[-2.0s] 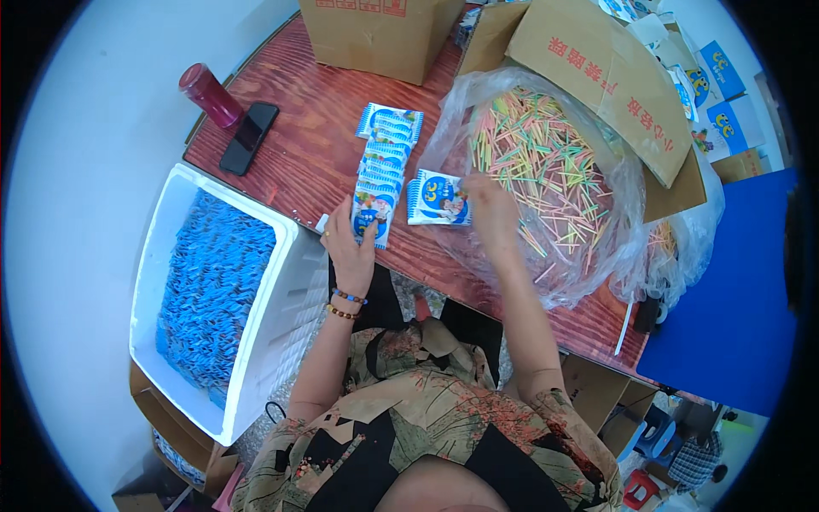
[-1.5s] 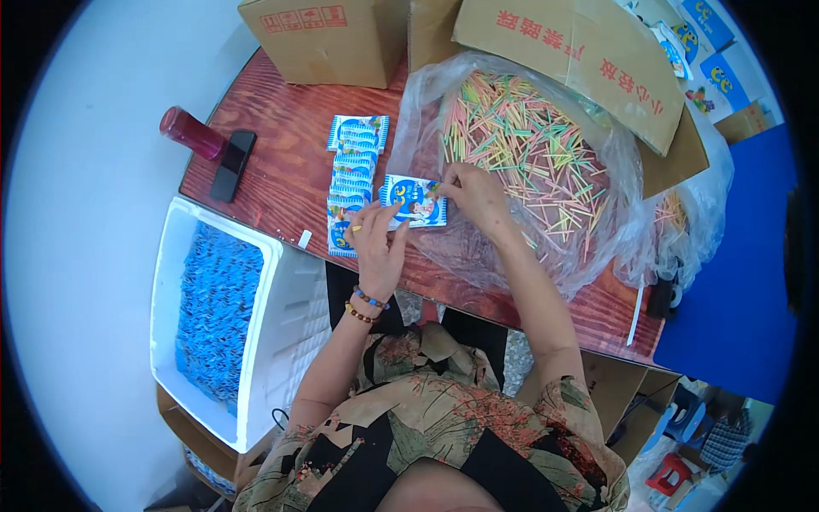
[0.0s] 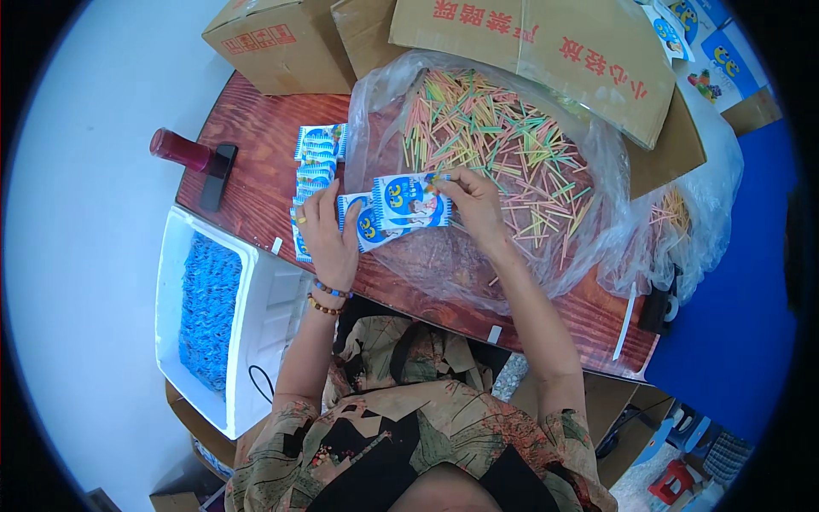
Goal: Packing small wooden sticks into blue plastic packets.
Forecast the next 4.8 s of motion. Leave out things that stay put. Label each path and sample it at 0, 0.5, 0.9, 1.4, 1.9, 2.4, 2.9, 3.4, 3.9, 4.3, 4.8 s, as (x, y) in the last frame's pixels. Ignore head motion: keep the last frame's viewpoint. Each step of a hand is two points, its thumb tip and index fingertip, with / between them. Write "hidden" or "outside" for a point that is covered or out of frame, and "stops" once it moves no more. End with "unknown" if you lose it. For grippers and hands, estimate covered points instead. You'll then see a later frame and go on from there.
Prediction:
blue and white plastic packet: (412, 197) (422, 199) (380, 227) (395, 257) (384, 261) (377, 260) (383, 267) (384, 273) (382, 270) (394, 273) (392, 273)
blue and white plastic packet: (413, 211) (397, 227) stops
bunch of thin colored sticks: hidden hidden hidden hidden hidden hidden hidden hidden (450, 90) (457, 88) (490, 119)
left hand: (359, 204)/(340, 187) (387, 236)/(367, 197) (372, 226)/(377, 214) (377, 253)/(381, 239) (365, 253)/(372, 244) (356, 248)/(370, 243) (361, 252)/(378, 249) (360, 263)/(373, 259) (360, 258)/(372, 256) (367, 264)/(379, 259) (369, 264)/(380, 259)
right hand: (438, 183)/(432, 186) (445, 186)/(437, 184) (419, 222)/(412, 216) (420, 257)/(420, 249) (403, 255)/(406, 262) (388, 288)/(392, 269) (403, 290)/(388, 277) (445, 94)/(453, 91) (443, 91)/(454, 77) (447, 92)/(457, 73) (483, 117)/(476, 112)

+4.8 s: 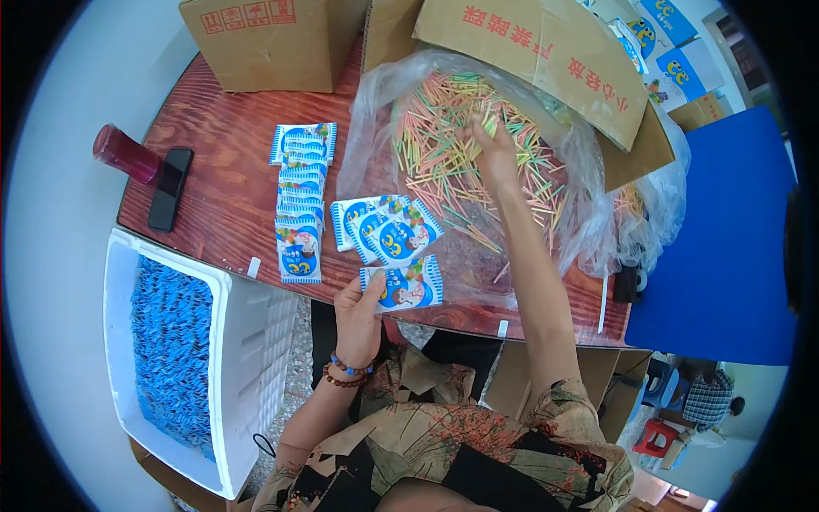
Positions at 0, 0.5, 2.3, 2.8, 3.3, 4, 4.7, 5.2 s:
blue and white plastic packet: (402, 284) (413, 282) (400, 242) (337, 257) (301, 258) stops
blue and white plastic packet: (406, 233) (406, 233) (406, 233) (406, 233) (406, 233) (413, 231) (405, 266) (392, 263)
bunch of thin colored sticks: (484, 125) (488, 175) (465, 246) hidden hidden hidden hidden hidden
left hand: (379, 276)/(390, 270) (390, 271)/(401, 267) (368, 242)/(388, 221) (327, 263)/(329, 241) (313, 273)/(283, 255) (395, 242)/(373, 221) (385, 254)/(389, 247) (370, 247)/(382, 241)
right hand: (477, 123)/(469, 118) (483, 166)/(479, 162) (480, 231)/(454, 204) (352, 250)/(351, 242) (347, 228)/(360, 216) (447, 214)/(452, 218) (425, 257)/(425, 256) (424, 281)/(419, 275)

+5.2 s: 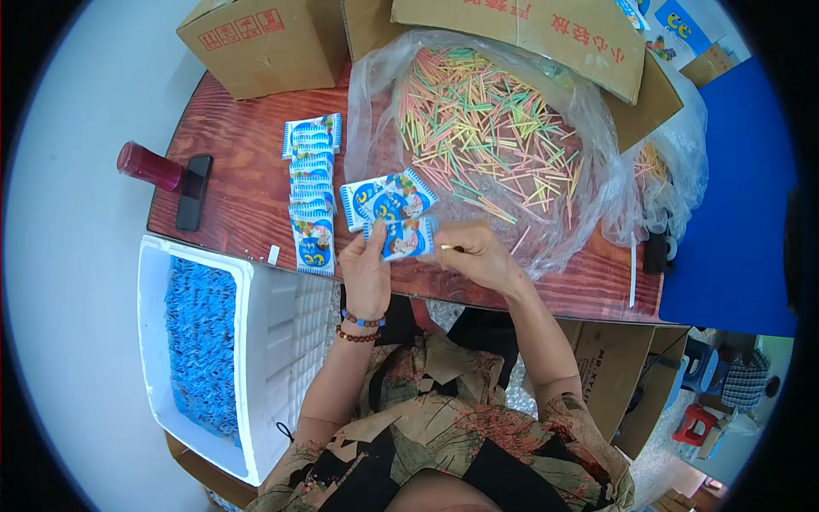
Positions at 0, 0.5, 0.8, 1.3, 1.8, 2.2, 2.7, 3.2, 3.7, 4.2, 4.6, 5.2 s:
blue and white plastic packet: (399, 239) (398, 256) (394, 257) (396, 257) (404, 259) (402, 255) (408, 232) (423, 238) (415, 224) (386, 211) (317, 244) (316, 244)
bunch of thin colored sticks: hidden hidden (424, 84) (432, 74) (456, 92) (468, 131) (500, 164) (483, 225) (438, 204) hidden hidden hidden
left hand: (377, 226)/(389, 219) (373, 245)/(384, 239) (368, 245)/(379, 240) (371, 246)/(380, 241) (380, 249)/(390, 243) (376, 246)/(388, 239) (380, 226)/(396, 221) (397, 228)/(417, 222) (387, 220)/(405, 207) (347, 227)/(363, 210) (324, 272)/(299, 258) (333, 263)/(301, 248)
right hand: (429, 253)/(426, 248) (420, 93)/(435, 96) (411, 83)/(420, 77) (421, 82)/(431, 73) (453, 73)/(446, 71) (457, 131)/(457, 126) (497, 151)/(490, 152) (487, 220)/(480, 217) (458, 218)/(450, 189) (413, 221)/(407, 216) (338, 235)/(335, 234) (411, 189)/(427, 174)

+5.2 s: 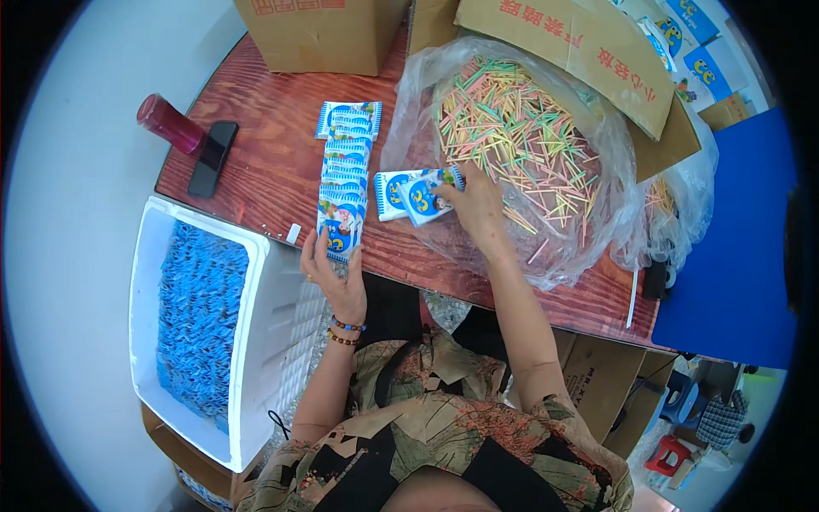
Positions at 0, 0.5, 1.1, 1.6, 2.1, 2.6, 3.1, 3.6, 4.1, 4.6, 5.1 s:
blue and white plastic packet: (433, 195) (442, 212) (443, 241) (441, 245) (432, 252) (434, 259) (434, 257) (433, 255) (431, 244) (448, 233) (455, 231)
bunch of thin colored sticks: hidden hidden hidden hidden hidden (457, 115) (464, 114) (494, 150) (523, 157) (528, 209) (508, 226)
left hand: (355, 251)/(325, 231) (415, 225)/(396, 198) (424, 227)/(430, 221) (415, 228)/(427, 227) (411, 235)/(426, 237) (408, 242)/(424, 244) (408, 241)/(422, 242) (408, 241)/(420, 241) (406, 232)/(421, 232) (426, 218)/(443, 218) (434, 218)/(448, 220)
right hand: (441, 188)/(457, 176) (465, 201)/(459, 207) (457, 237)/(457, 236) (464, 263)/(462, 247) (474, 251)/(464, 240) (469, 141)/(454, 128) (468, 129)/(465, 123) (486, 152)/(486, 150) (528, 146)/(519, 143) (545, 205)/(539, 195) (525, 223)/(520, 216)

